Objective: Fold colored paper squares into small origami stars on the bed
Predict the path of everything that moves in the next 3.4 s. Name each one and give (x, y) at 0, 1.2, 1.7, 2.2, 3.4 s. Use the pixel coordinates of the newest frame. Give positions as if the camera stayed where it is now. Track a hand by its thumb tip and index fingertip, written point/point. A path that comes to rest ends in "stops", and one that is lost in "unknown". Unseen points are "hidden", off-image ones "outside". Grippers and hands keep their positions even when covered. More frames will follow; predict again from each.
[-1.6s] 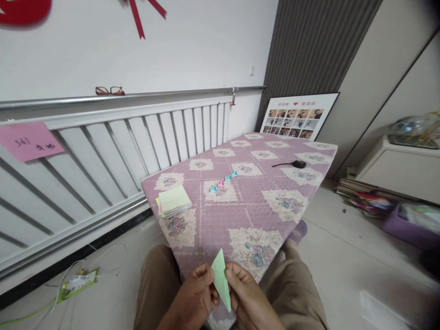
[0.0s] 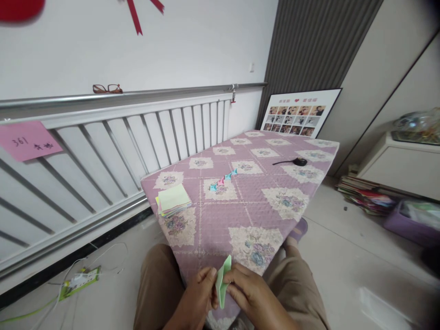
folded light green paper: (223, 280) (230, 294) (232, 286) (232, 278) (227, 278)
left hand: (217, 268)/(220, 278) (226, 297)/(224, 292) (228, 289)/(220, 288) (228, 280)/(229, 283) (228, 286)/(232, 287)
right hand: (226, 283)/(221, 291) (229, 290)/(234, 301) (231, 287)/(228, 293) (234, 281)/(230, 288) (233, 281)/(227, 286)

